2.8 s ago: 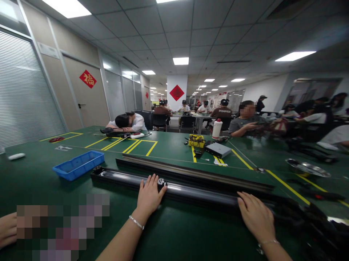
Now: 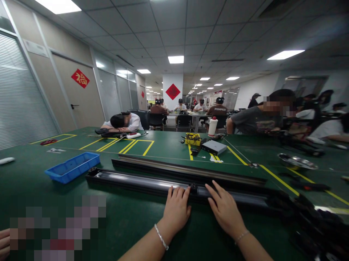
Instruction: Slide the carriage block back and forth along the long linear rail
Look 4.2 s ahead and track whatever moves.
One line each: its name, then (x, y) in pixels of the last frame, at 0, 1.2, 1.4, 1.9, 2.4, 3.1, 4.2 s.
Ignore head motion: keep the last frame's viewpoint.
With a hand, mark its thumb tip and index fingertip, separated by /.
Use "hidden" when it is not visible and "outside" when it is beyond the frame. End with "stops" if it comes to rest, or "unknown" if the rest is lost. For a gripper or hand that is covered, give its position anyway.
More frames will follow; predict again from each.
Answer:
black and silver carriage block: (194, 189) (205, 190) (207, 189) (207, 191) (219, 191) (243, 195) (272, 200)
left hand: (190, 205)/(190, 187) (188, 205)/(191, 193) (188, 205)/(191, 193) (187, 205)/(191, 193) (187, 205)/(191, 193) (187, 205)/(191, 193) (183, 203)/(187, 192)
right hand: (211, 199)/(206, 186) (204, 202)/(202, 194) (205, 202)/(203, 194) (202, 202)/(200, 191) (210, 199)/(213, 192) (241, 195)/(243, 187) (268, 198)/(271, 198)

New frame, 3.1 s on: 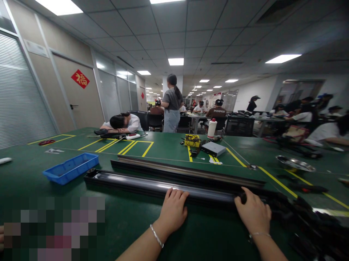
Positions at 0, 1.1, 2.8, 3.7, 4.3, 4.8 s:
black and silver carriage block: (243, 197) (271, 203) (284, 208) hidden hidden hidden
left hand: (186, 208)/(191, 195) (182, 205)/(187, 194) (176, 195)/(179, 192) (152, 177)/(146, 168) (111, 173)/(94, 167) (104, 173)/(88, 168)
right hand: (240, 197)/(242, 189) (267, 201)/(270, 201) (285, 209)/(289, 196) (231, 196)/(228, 188) stops

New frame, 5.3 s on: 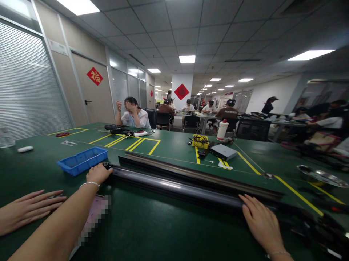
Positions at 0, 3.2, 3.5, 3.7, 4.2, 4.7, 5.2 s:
black and silver carriage block: (107, 166) (127, 172) (132, 174) (135, 175) (138, 176) (147, 178) (152, 179)
left hand: (112, 167)/(103, 166) (127, 174)/(123, 177) unknown

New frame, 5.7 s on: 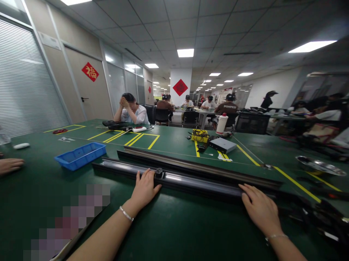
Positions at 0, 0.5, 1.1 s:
black and silver carriage block: (159, 173) (164, 173) (171, 175)
left hand: (157, 184)/(156, 173) (159, 186)/(160, 174) (160, 189)/(165, 176)

